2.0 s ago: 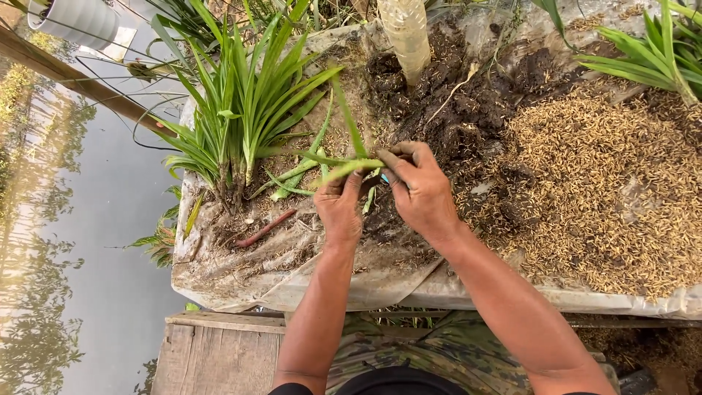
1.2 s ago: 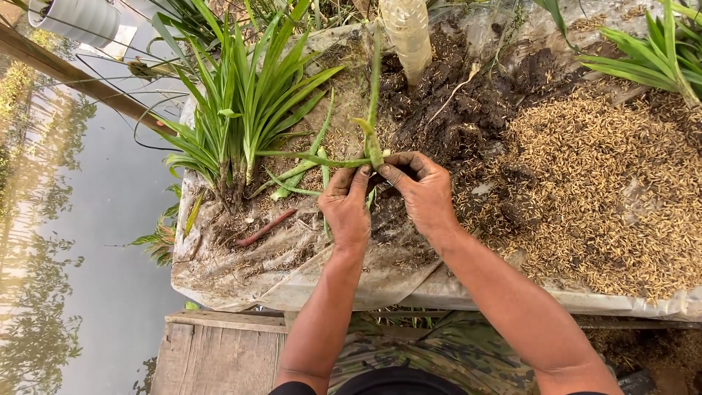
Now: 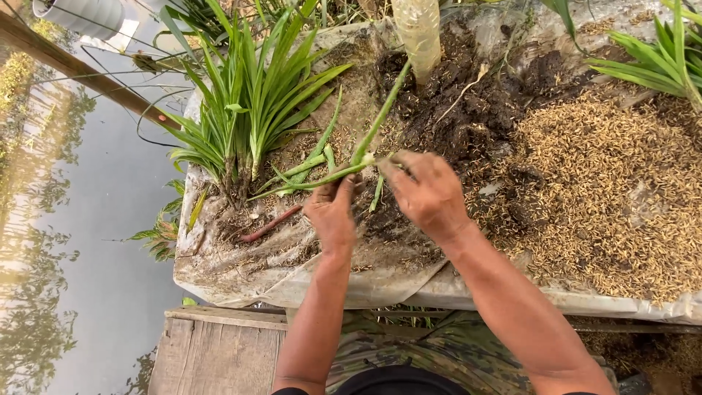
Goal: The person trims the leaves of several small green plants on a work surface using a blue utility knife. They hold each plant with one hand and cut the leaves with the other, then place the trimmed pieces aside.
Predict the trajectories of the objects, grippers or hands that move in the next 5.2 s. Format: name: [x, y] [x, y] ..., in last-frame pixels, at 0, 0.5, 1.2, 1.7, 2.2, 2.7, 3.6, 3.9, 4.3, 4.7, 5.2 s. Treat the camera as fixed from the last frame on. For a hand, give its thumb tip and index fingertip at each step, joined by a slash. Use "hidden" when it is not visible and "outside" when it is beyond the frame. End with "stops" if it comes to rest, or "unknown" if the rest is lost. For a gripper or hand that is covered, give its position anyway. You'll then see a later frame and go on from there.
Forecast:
long slender aloe leaf: [310, 184] [324, 194] [368, 130] [346, 131] [306, 159] [317, 151] [251, 156] [234, 166] [257, 155] [275, 154] [305, 174]
long speckled aloe leaf: [384, 112] [420, 138] [400, 119] [387, 113] [377, 115] [365, 118] [287, 131] [261, 136] [300, 127] [319, 124] [333, 130]
short yellow-green aloe leaf: hidden hidden [389, 160] [389, 160] [389, 160] [389, 160] [363, 168] [359, 165] [376, 119] [361, 131] [369, 139]
left hand: [354, 178]/[349, 169] [360, 181]/[361, 165] [365, 181]/[357, 165] [372, 181]/[361, 166] [365, 175]/[358, 168] [367, 178]/[360, 170] [308, 182]/[300, 177] [293, 188]/[283, 182] [323, 186]/[315, 177] [342, 182]/[331, 173] [355, 180]/[341, 170]
right hand: [388, 178]/[384, 167] [385, 178]/[383, 172] [381, 183]/[381, 174] [382, 179]/[384, 172] [382, 179]/[383, 172] [378, 178]/[383, 171] [391, 166]/[390, 161] [394, 168]/[394, 165] [378, 165]/[378, 152] [366, 171]/[368, 164] [363, 177]/[362, 169]

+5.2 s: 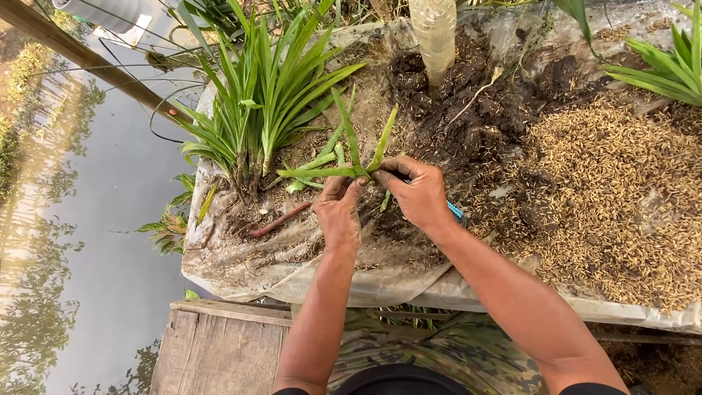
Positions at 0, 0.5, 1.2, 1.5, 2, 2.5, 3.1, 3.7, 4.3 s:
long slender aloe leaf: [320, 172] [301, 158] [301, 146] [312, 146] [296, 124] [325, 135] [318, 139] stops
long speckled aloe leaf: [348, 129] [334, 128] [345, 128] [348, 126] [318, 118] [332, 145] stops
short yellow-green aloe leaf: [384, 139] [370, 141] [377, 138] [378, 141] [340, 128] [337, 147] stops
leafy green pandan shoot: [285, 90] [285, 90] [285, 90] [285, 90] [285, 90] [285, 90] [285, 90] [253, 80] [265, 88]
left hand: [367, 180]/[354, 170] [364, 180]/[351, 169] [366, 181]/[352, 172] [367, 184]/[352, 175] [328, 171]/[320, 165] [320, 181]/[315, 176] [327, 172]/[321, 169] [263, 154]/[256, 148] [261, 160]/[251, 147]
right hand: [376, 177]/[376, 169] [370, 183]/[371, 169] [372, 183]/[371, 170] [371, 186]/[369, 174] [377, 178]/[374, 168] [376, 184]/[373, 176] [377, 187]/[378, 183] stops

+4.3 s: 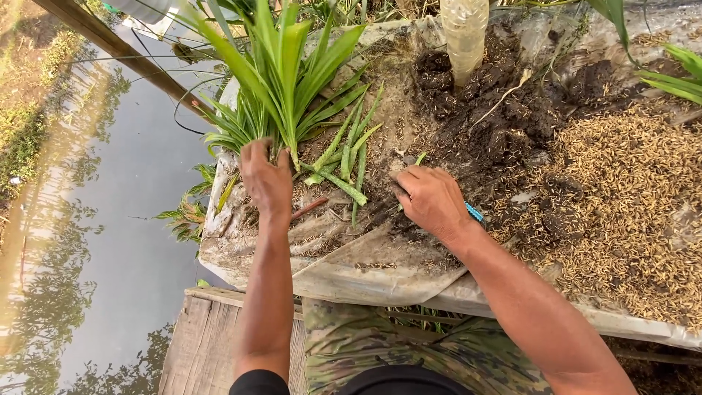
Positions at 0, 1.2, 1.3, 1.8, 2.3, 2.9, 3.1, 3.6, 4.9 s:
long slender aloe leaf: [338, 137] [338, 137] [338, 137] [336, 143] [337, 145] [286, 127] [291, 129] [349, 131] [381, 91]
curved green aloe leaf: [338, 182] [337, 211] [339, 211] [342, 212] [356, 217] [387, 132] [392, 131] [390, 132] [426, 107]
leafy green pandan shoot: [287, 82] [319, 84] stops
left hand: [280, 153]/[271, 140] [322, 167]/[316, 157] [326, 164]/[323, 155] [315, 170]/[317, 164] [317, 169]/[322, 168] [282, 178]/[282, 173] [306, 173]/[304, 166] [374, 175]/[369, 167] [363, 177]/[358, 166]
right hand: [392, 188]/[394, 184] [372, 235]/[369, 218] [375, 227]/[374, 213] [387, 225]/[386, 215] [389, 205]/[390, 210] [395, 179]/[394, 169] [394, 179]/[395, 170] [383, 179]/[386, 173] [411, 159]/[415, 149]

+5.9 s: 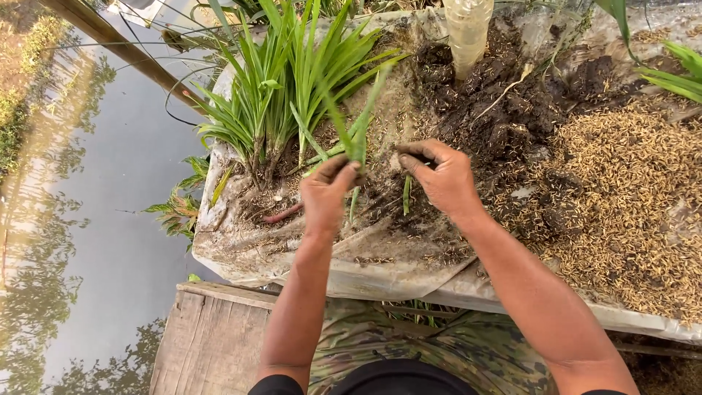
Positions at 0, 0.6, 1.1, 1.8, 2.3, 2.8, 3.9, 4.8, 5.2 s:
long slender aloe leaf: [335, 115] [251, 159] [251, 152] [335, 109] [339, 105] [351, 106] [349, 151] stops
curved green aloe leaf: [370, 110] [281, 146] [285, 144] [381, 119] [380, 114] [389, 116] [385, 119] [357, 116] [373, 134]
straight green aloe leaf: [354, 197] [354, 197] [342, 155] [313, 150] [330, 146] [402, 132] [421, 130] stops
left hand: [357, 167]/[353, 156] [285, 197]/[280, 189] [287, 193]/[283, 185] [361, 176]/[353, 169] [365, 172]/[355, 165] [370, 173]/[360, 164] [381, 189]/[374, 177] [376, 183]/[372, 175] [385, 185]/[381, 175]
right hand: [400, 161]/[401, 152] [381, 141]/[373, 146] [386, 148]/[382, 148] [371, 179]/[372, 169] [382, 179]/[380, 174] [382, 179]/[386, 166] [388, 188]/[392, 170] [391, 187]/[393, 177] [393, 178]/[394, 178]

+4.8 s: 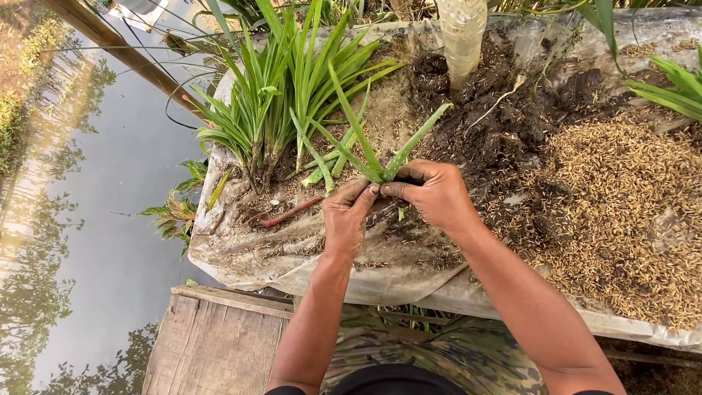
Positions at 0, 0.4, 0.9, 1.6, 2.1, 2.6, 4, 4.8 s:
long slender aloe leaf: [347, 153] [344, 157] [341, 152] [313, 140] [231, 166] [282, 166] [215, 194] [263, 176]
short yellow-green aloe leaf: [346, 151] [346, 151] [346, 151] [346, 151] [346, 151] [346, 151] [343, 150] [317, 167]
curved green aloe leaf: [354, 121] [370, 138] [365, 116] [331, 121] [235, 139] [287, 139] [218, 165] [278, 143]
straight green aloe leaf: [416, 139] [413, 136] [411, 130] [372, 115] [285, 133] [332, 134] [267, 152] [326, 130]
small thin aloe piece: [400, 212] [400, 212] [400, 212] [400, 212] [404, 180] [377, 180] [357, 197] [357, 197]
left hand: [373, 187]/[369, 178] [382, 189]/[377, 179] [384, 185]/[373, 174] [357, 170]/[348, 157] [289, 188]/[278, 178] [328, 187]/[318, 176] [274, 208]/[262, 199] [318, 194]/[307, 185]
right hand: [387, 190]/[389, 180] [389, 182]/[389, 181] [394, 177]/[393, 175] [403, 167]/[401, 157] [397, 207]/[410, 198] [394, 187]/[395, 184] [349, 161]/[366, 163] [327, 199]/[329, 189]

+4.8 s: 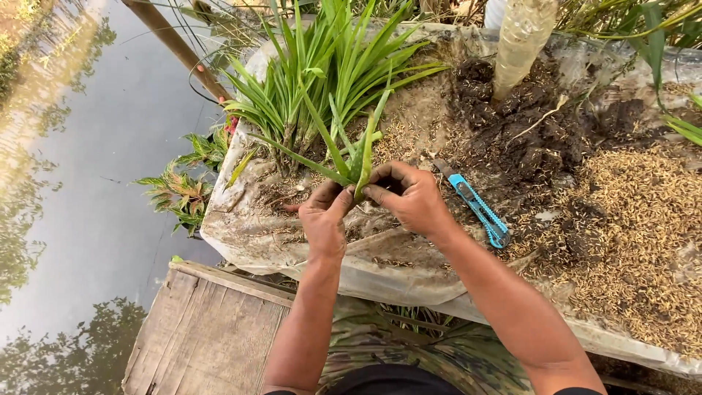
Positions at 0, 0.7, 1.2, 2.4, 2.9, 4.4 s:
long slender aloe leaf: [302, 160] [312, 154] [315, 156] [308, 159] [319, 161] [324, 166]
short yellow-green aloe leaf: [366, 159] [386, 144] [392, 169] [418, 171] [423, 175] [414, 156]
curved green aloe leaf: [322, 129] [336, 125] [338, 126] [312, 132] [345, 135] [348, 141]
straight green aloe leaf: [373, 123] [378, 121] [380, 120] [377, 125] [399, 131] [395, 135]
left hand: [355, 187]/[345, 176] [363, 179]/[353, 169] [365, 179]/[355, 169] [366, 184]/[355, 171] [376, 187]/[365, 173] [376, 189]/[366, 173]
right hand: [368, 193]/[372, 183] [376, 184]/[382, 173] [376, 189]/[382, 179] [390, 173]/[391, 163] [385, 184]/[384, 165] [391, 179]/[384, 174]

